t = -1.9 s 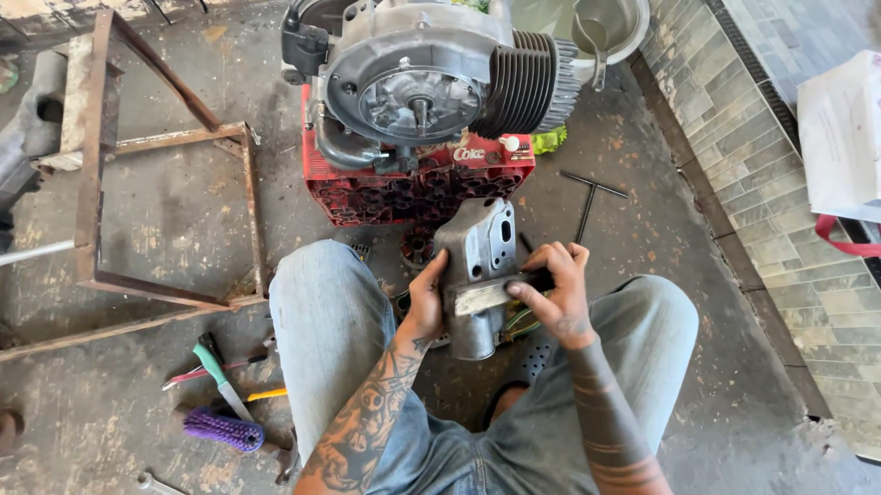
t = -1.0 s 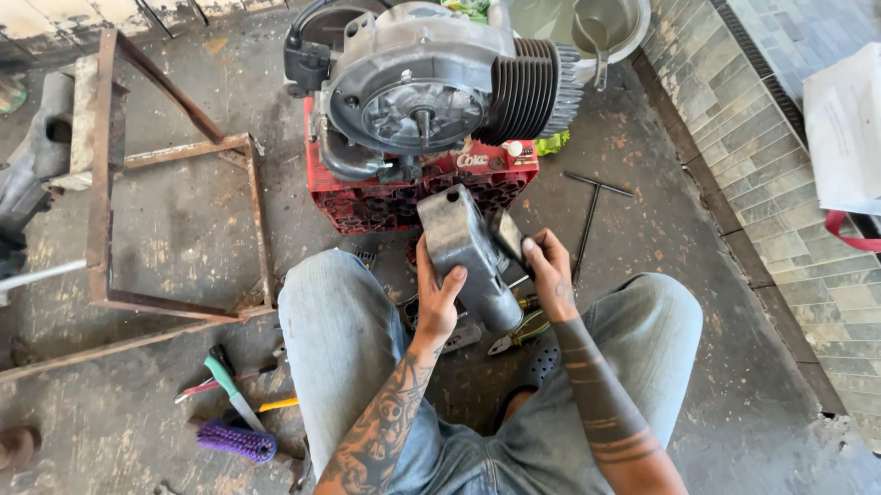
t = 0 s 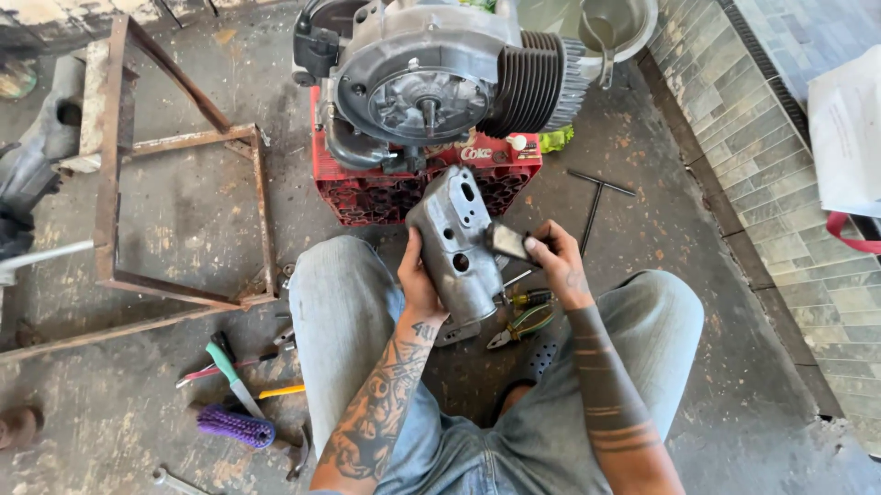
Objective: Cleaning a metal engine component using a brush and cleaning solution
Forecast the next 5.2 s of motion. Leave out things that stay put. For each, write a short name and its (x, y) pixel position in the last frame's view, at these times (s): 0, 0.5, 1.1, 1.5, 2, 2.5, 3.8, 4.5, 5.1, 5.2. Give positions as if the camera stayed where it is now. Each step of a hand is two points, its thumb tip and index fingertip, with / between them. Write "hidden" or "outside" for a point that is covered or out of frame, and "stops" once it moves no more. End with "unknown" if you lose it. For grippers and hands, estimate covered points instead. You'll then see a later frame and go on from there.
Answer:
gray cast-metal engine housing: (454, 245) (439, 244) (423, 240) (420, 233) (409, 237) (379, 236) (382, 295) (387, 278) (413, 250) (419, 250)
wooden-handled wire brush: (515, 245) (495, 288) (512, 258) (513, 262) (512, 300) (534, 346) (528, 360) stops
small open-end wrench: hidden hidden hidden hidden hidden hidden hidden (506, 274) (541, 288) (531, 296)
left hand: (408, 224)/(447, 223) (399, 219)/(438, 216) (377, 227)/(419, 217) (366, 229)/(399, 220) (362, 222)/(381, 223) (337, 237)/(369, 210) (352, 284)/(367, 281) (338, 264)/(363, 255) (354, 248)/(413, 216) (361, 248)/(421, 217)
right hand: (529, 245)/(531, 247) (504, 281)/(508, 271) (525, 256)/(530, 253) (525, 259)/(530, 254) (502, 297)/(520, 296) (550, 335)/(552, 317) (497, 295)/(498, 296) (498, 283)/(504, 268) (542, 288)/(537, 281) (526, 297)/(523, 290)

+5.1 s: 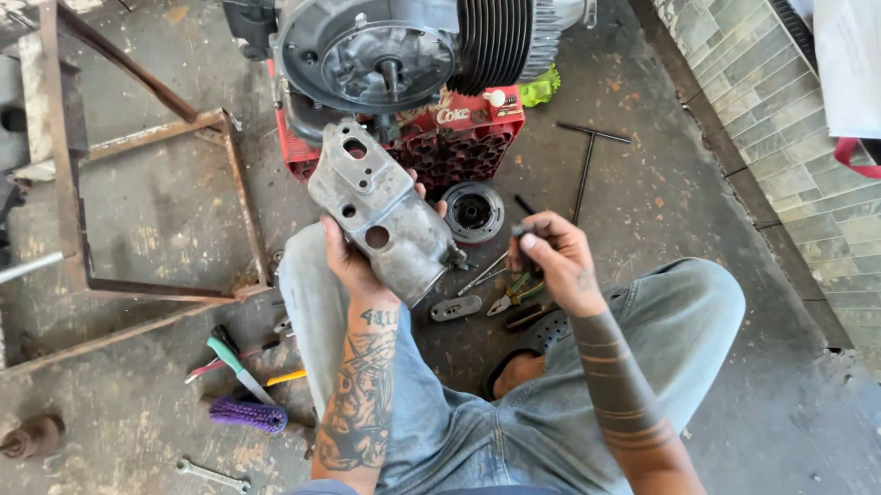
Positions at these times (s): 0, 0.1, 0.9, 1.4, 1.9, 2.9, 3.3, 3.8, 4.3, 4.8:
gray cast-metal engine housing: (381, 212) (387, 211) (426, 224) (427, 226) (418, 224) (412, 236) (412, 234) (418, 231) (403, 230) (394, 230)
small open-end wrench: (524, 239) (515, 248) (491, 280) (489, 281) (480, 282) (490, 259) (496, 269) (492, 273) (485, 256) (478, 257)
left hand: (316, 215)/(378, 175) (322, 215)/(386, 176) (368, 214)/(434, 189) (375, 209)/(442, 185) (381, 203)/(411, 191) (421, 276)/(410, 237) (381, 239)/(411, 209) (411, 260)/(418, 238) (418, 271)/(411, 237) (380, 256)/(381, 210)
right hand: (525, 239)/(520, 232) (510, 250)/(506, 243) (489, 287)/(486, 281) (485, 290)/(481, 280) (495, 284)/(489, 279) (480, 270)/(485, 259) (487, 260)/(488, 256) (500, 277)/(503, 267) (481, 268)/(485, 250) (480, 264)/(478, 257)

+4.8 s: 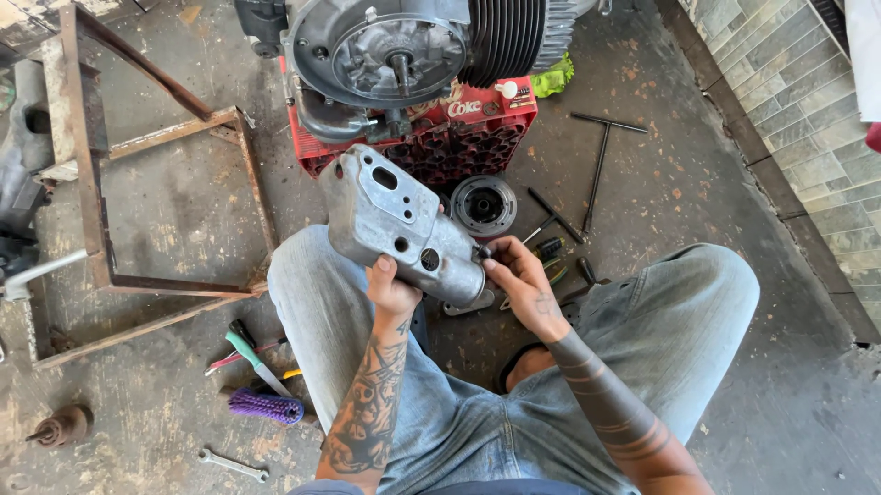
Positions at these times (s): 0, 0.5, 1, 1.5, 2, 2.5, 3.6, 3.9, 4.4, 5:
gray cast-metal engine housing: (402, 227) (408, 228) (417, 225) (415, 232) (410, 228) (419, 227) (407, 231) (420, 233) (421, 243) (416, 240)
small open-end wrench: (486, 254) (488, 260) (491, 264) (489, 255) (494, 271) (488, 261) (493, 271) (493, 259) (505, 268) (497, 258)
left hand: (388, 252)/(389, 206) (363, 238)/(395, 199) (427, 264)/(423, 246) (419, 272)/(410, 231) (370, 232)/(399, 202) (438, 267)/(424, 231) (380, 250)/(401, 240) (443, 276)/(426, 258) (395, 265)/(414, 232) (441, 291)/(422, 250)
right hand: (488, 262)/(485, 254) (495, 265)/(482, 262) (496, 267)/(490, 262) (484, 260)/(475, 261) (496, 278)/(482, 273) (492, 274)/(488, 250) (492, 275)/(495, 262) (503, 270)/(500, 254) (495, 263)/(500, 255) (506, 265)/(501, 253)

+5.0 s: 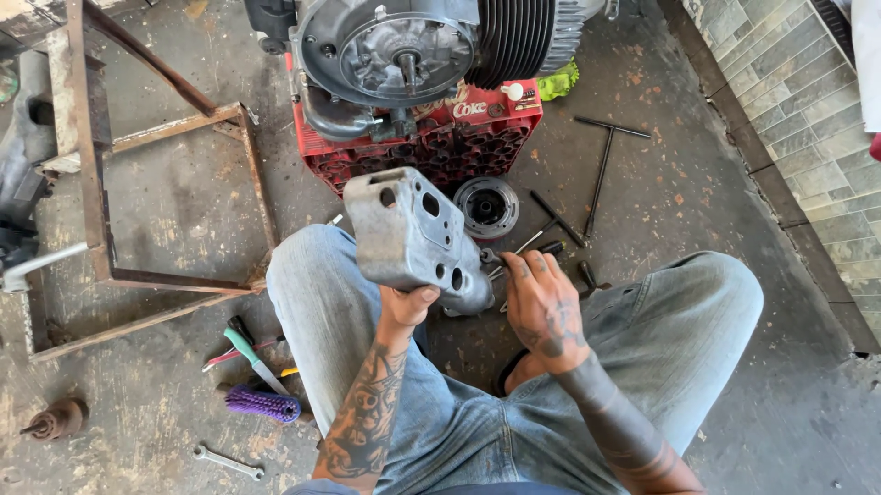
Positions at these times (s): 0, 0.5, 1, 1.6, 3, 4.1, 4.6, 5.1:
gray cast-metal engine housing: (417, 241) (426, 247) (430, 247) (415, 239) (425, 234) (430, 228) (400, 227) (383, 222)
small open-end wrench: (498, 260) (506, 268) (505, 272) (498, 274) (510, 263) (516, 264) (536, 251) (544, 248)
left hand: (442, 292)/(423, 251) (414, 287)/(418, 241) (470, 301)/(445, 251) (391, 271)/(405, 237) (398, 250)/(416, 215) (398, 233)/(424, 208) (354, 229)/(388, 204) (336, 225)/(367, 205)
right hand: (507, 267)/(502, 255) (507, 270)/(494, 250) (505, 282)/(508, 262) (484, 281)/(480, 277) (496, 270)/(490, 271) (504, 272)/(510, 262) (527, 254)/(520, 252) (531, 254)/(526, 248)

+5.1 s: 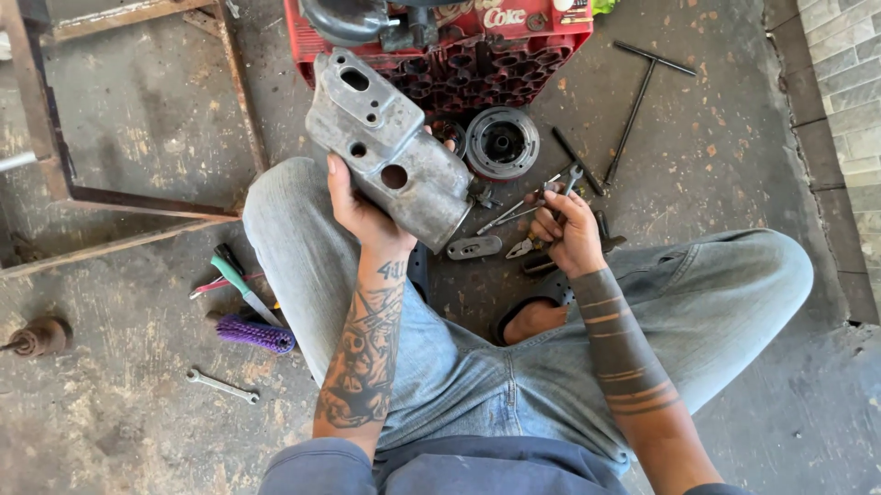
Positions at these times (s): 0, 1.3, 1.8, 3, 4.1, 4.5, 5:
gray cast-metal engine housing: (388, 148) (357, 157) (344, 166) (444, 171) (439, 162) (427, 181) (404, 177)
small open-end wrench: (567, 188) (524, 225) (496, 209) hidden hidden hidden hidden
left hand: (331, 149)/(369, 126) (297, 165)/(344, 120) (284, 174)/(332, 129) (419, 178)/(431, 163) (384, 159)/(455, 128) (358, 137)/(467, 155) (359, 173)/(407, 145)
right hand: (552, 194)/(547, 187) (522, 236)/(522, 225) (498, 231)/(500, 215) (517, 176)/(489, 191) (512, 238)/(510, 230) (612, 162)/(577, 169) (542, 223)/(552, 218)

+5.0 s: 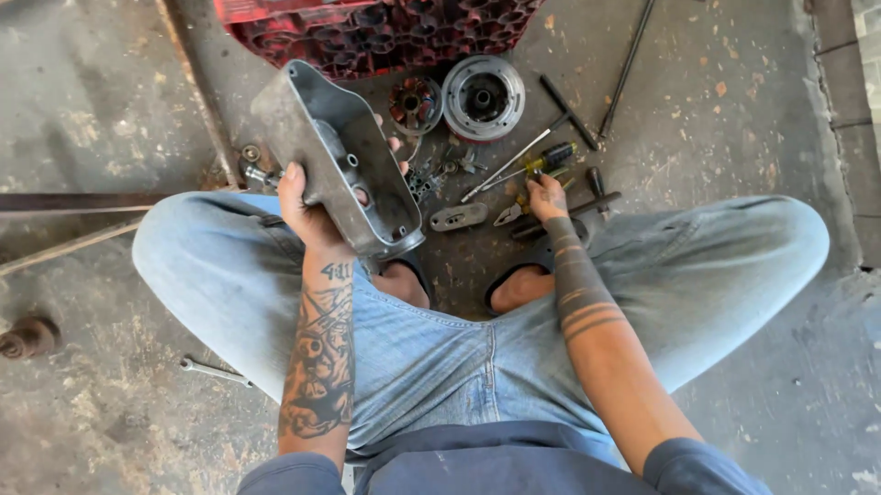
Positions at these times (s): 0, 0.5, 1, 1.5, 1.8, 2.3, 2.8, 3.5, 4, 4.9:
gray cast-metal engine housing: (340, 159) (359, 148) (423, 137) (385, 147) (369, 153) (356, 173) (346, 180) (423, 110) (478, 74) (434, 101)
wooden-handled wire brush: (574, 213) (574, 213) (574, 213) (568, 232) (581, 223) (599, 93) (359, 70) (526, 171) outside (552, 11)
left hand: (281, 162)/(342, 120) (290, 143)/(363, 107) (356, 125)/(442, 99) (296, 118)/(401, 102) (294, 128)/(371, 111) (272, 149)/(334, 117) (237, 148)/(272, 109) (321, 51)/(355, 38) (400, 85)/(410, 11) (330, 23)/(441, 35)
right hand: (528, 182)/(538, 176) (521, 178)/(530, 176) (567, 216)/(568, 209) (558, 222)/(574, 220) (574, 209)/(584, 209) (629, 90)/(613, 55) (517, 24)/outside (597, 129)/(501, 38) (566, 53)/outside outside

